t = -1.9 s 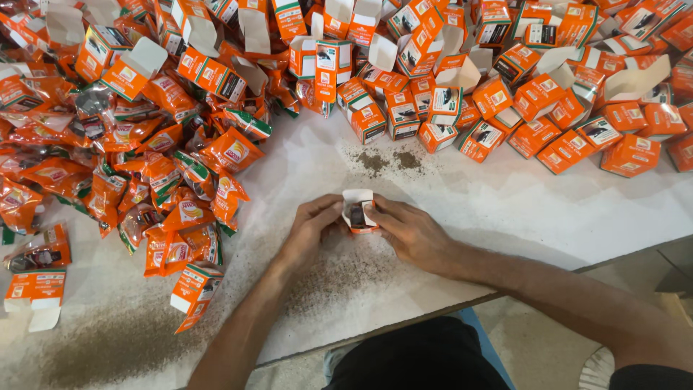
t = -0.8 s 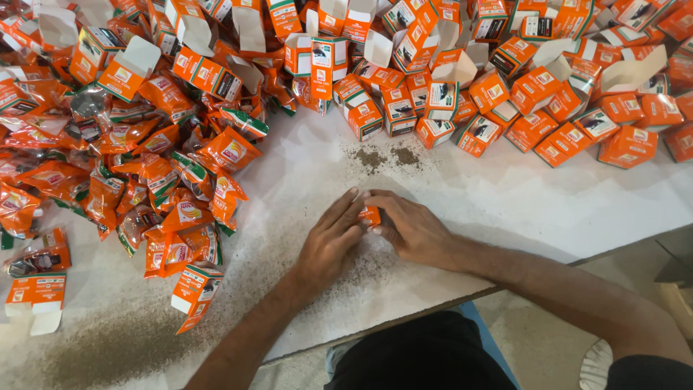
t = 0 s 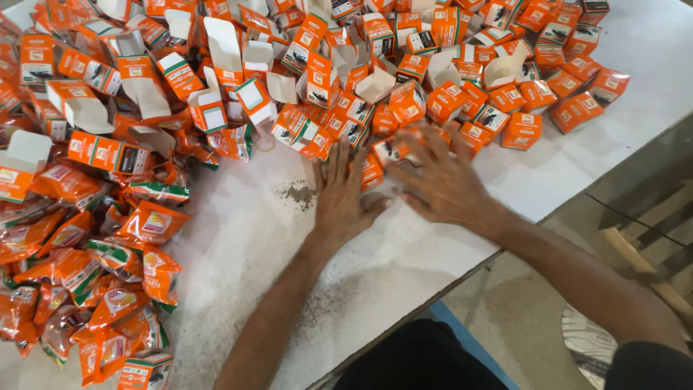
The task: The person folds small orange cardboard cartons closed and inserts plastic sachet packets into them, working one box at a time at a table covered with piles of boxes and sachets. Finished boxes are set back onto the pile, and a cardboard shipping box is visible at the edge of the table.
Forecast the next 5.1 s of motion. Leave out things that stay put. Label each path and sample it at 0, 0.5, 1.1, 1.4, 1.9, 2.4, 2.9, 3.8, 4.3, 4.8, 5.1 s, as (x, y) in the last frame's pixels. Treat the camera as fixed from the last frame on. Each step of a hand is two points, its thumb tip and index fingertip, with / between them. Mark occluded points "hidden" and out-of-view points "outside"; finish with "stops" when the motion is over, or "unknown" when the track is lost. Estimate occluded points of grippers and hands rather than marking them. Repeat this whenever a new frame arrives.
small orange carton: (370, 171) (436, 128) (419, 126) stops
small orange carton: hidden hidden (359, 137) (392, 179) (316, 231) (309, 231) (303, 230) (301, 234) (309, 238) (315, 239) (315, 243)
small orange carton: hidden hidden hidden (273, 142) (265, 153) stops
orange plastic sachet: (152, 222) (152, 222) (152, 222) (152, 222) (177, 215) (302, 244) (308, 234) hidden hidden hidden hidden
left hand: (391, 200)/(360, 145) (441, 164)/(425, 106) (331, 148)/(338, 113) (329, 155)/(336, 128) (186, 217)/(175, 209) (308, 250)/(305, 230) (307, 231)/(300, 218) (291, 228)/(297, 222) (306, 254)/(305, 233) (309, 259)/(307, 245) (310, 267)/(307, 255)
right hand: (399, 198)/(389, 164) (445, 141)/(470, 83) (372, 153)/(363, 109) (383, 196)/(400, 159) (332, 245)/(316, 213) (329, 251)/(314, 220) (325, 252)/(311, 220) (330, 250)/(304, 225) (328, 250)/(320, 221) stops

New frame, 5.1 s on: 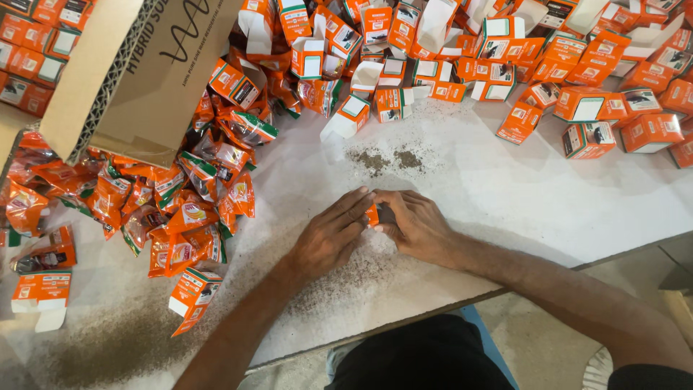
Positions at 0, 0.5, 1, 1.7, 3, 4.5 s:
small orange carton: (372, 214) (412, 156) (473, 92) stops
small orange carton: (350, 115) (350, 115) (386, 197) (374, 207) (362, 205) (389, 184)
orange plastic sachet: (237, 197) (237, 197) (237, 197) (353, 231) (363, 208) hidden
left hand: (360, 236)/(362, 223) (346, 176)/(333, 147) (334, 204)/(329, 173) (374, 229)/(348, 220) (362, 205)/(362, 196) (368, 196)/(365, 184)
right hand: (380, 228)/(379, 198) (403, 181)/(409, 145) (387, 218)/(383, 174) (385, 229)/(381, 193) (378, 231)/(367, 194) (394, 201)/(396, 168)

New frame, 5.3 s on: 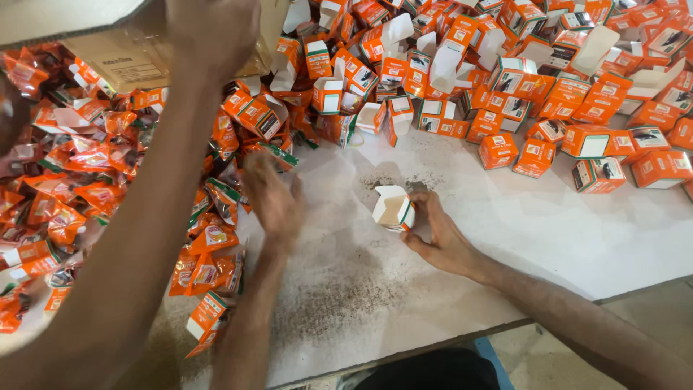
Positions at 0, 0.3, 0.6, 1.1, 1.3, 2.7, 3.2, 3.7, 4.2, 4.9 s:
small orange carton: (394, 209) (388, 221) (385, 226) (386, 229) (383, 224) (386, 230) (386, 229) (388, 232) (473, 142) (473, 142)
small orange carton: (371, 117) (371, 117) (371, 117) (371, 117) (371, 117) (371, 117) (371, 117) (371, 117) (392, 129) (402, 199)
small orange carton: (328, 95) (328, 95) (328, 95) (328, 95) (328, 95) (328, 95) (328, 95) (328, 95) (328, 95) (340, 122)
orange plastic sachet: (275, 155) (295, 167) (331, 207) (383, 227) (387, 226) hidden hidden hidden hidden hidden
orange plastic sachet: (337, 128) (337, 128) (337, 128) (337, 128) (337, 128) (337, 128) (337, 128) (337, 128) (337, 128) (344, 153)
left hand: (299, 176)/(275, 158) (307, 180)/(303, 172) (330, 224)/(328, 218) (385, 245)/(384, 222) (381, 231)/(382, 225) (386, 249)/(387, 223) (380, 244)/(384, 237) (380, 254)/(386, 237) (389, 160)/(387, 136) (344, 166)/(358, 146)
right hand: (401, 233)/(409, 197) (399, 241)/(401, 205) (399, 244)/(396, 207) (395, 249)/(390, 211) (392, 248)/(390, 209) (399, 242)/(405, 215) (396, 245)/(400, 221) (393, 249)/(385, 212) (407, 217)/(431, 166) (404, 220)/(406, 186)

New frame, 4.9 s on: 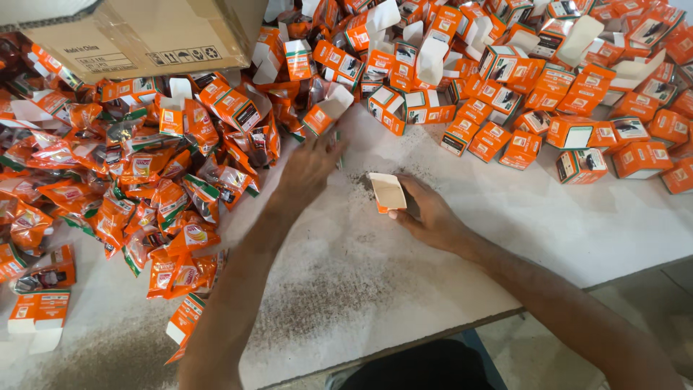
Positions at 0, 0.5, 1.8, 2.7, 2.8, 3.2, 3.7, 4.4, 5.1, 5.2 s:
small orange carton: (388, 194) (369, 203) (363, 205) (368, 206) (369, 206) (370, 203) (443, 111) stops
small orange carton: (324, 115) (323, 125) (323, 125) (323, 125) (323, 125) (323, 125) (393, 170) (370, 201) stops
orange plastic sachet: (328, 146) (368, 211) (364, 210) hidden hidden hidden hidden hidden hidden hidden
orange plastic sachet: hidden hidden hidden hidden hidden hidden hidden (299, 204) (368, 204) (364, 201)
left hand: (328, 160)/(342, 139) (375, 231)/(368, 204) (361, 204)/(359, 202) (368, 217)/(366, 203) (370, 217)/(368, 206) (358, 214)/(359, 194) (374, 205)/(371, 171) (299, 207)/(287, 190) (360, 220)/(365, 203) (359, 221)/(363, 200)
right hand: (390, 214)/(392, 180) (373, 231)/(372, 199) (370, 227)/(371, 203) (373, 223)/(379, 190) (372, 222)/(377, 192) (382, 205)/(374, 176) (384, 196)/(391, 161) (372, 221)/(373, 187) (371, 226)/(371, 190) (369, 228)/(370, 190)

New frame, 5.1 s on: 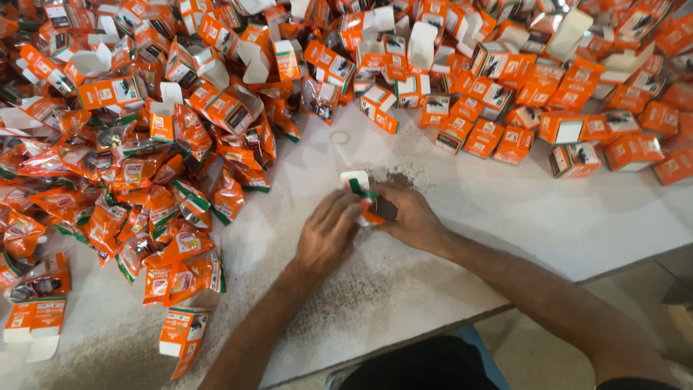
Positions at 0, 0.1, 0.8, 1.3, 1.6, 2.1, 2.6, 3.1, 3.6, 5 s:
small orange carton: (379, 108) (379, 108) (379, 108) (379, 108) (379, 108) (379, 108) (377, 90) (368, 194) (367, 201) (363, 201)
orange plastic sachet: hidden hidden hidden hidden hidden hidden hidden hidden (311, 197) (361, 202)
orange plastic sachet: hidden hidden hidden hidden hidden hidden hidden hidden (267, 202) (289, 204)
left hand: (356, 220)/(361, 203) (355, 221)/(358, 200) (360, 192)/(355, 189) (357, 197)/(360, 185) (367, 217)/(364, 197) (363, 222)/(361, 218) (384, 118)/(376, 93) (266, 171)/(233, 145) (319, 209)/(311, 194) (355, 206)/(366, 193)
right hand: (367, 225)/(367, 190) (365, 228)/(365, 190) (377, 221)/(365, 189) (373, 221)/(371, 199) (370, 216)/(380, 189) (374, 221)/(362, 179) (404, 169)/(430, 121) (366, 217)/(371, 179) (369, 226)/(370, 189) (373, 222)/(366, 195)

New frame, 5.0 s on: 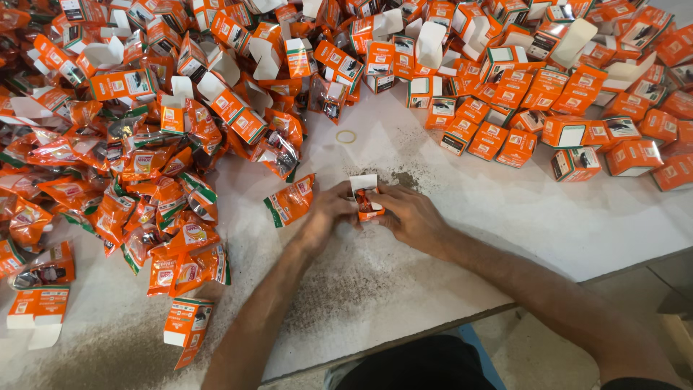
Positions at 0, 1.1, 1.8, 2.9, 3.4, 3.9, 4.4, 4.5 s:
small orange carton: (238, 115) (238, 115) (291, 106) (367, 201) (362, 198) (358, 204) (360, 204) (363, 208)
orange plastic sachet: (290, 202) (290, 202) (290, 202) (370, 206) (368, 206) (355, 203) hidden hidden
left hand: (359, 205)/(369, 193) (365, 222)/(366, 216) (293, 151)/(286, 135) (365, 220)/(366, 205) (367, 203)/(360, 190) (358, 207)/(359, 197) (357, 199)/(358, 182) (356, 208)/(359, 190)
right hand: (376, 222)/(369, 195) (374, 224)/(374, 203) (380, 201)/(395, 154) (371, 228)/(368, 195) (369, 229)/(368, 189) (375, 228)/(362, 197) (374, 228)/(370, 202) (372, 226)/(371, 202)

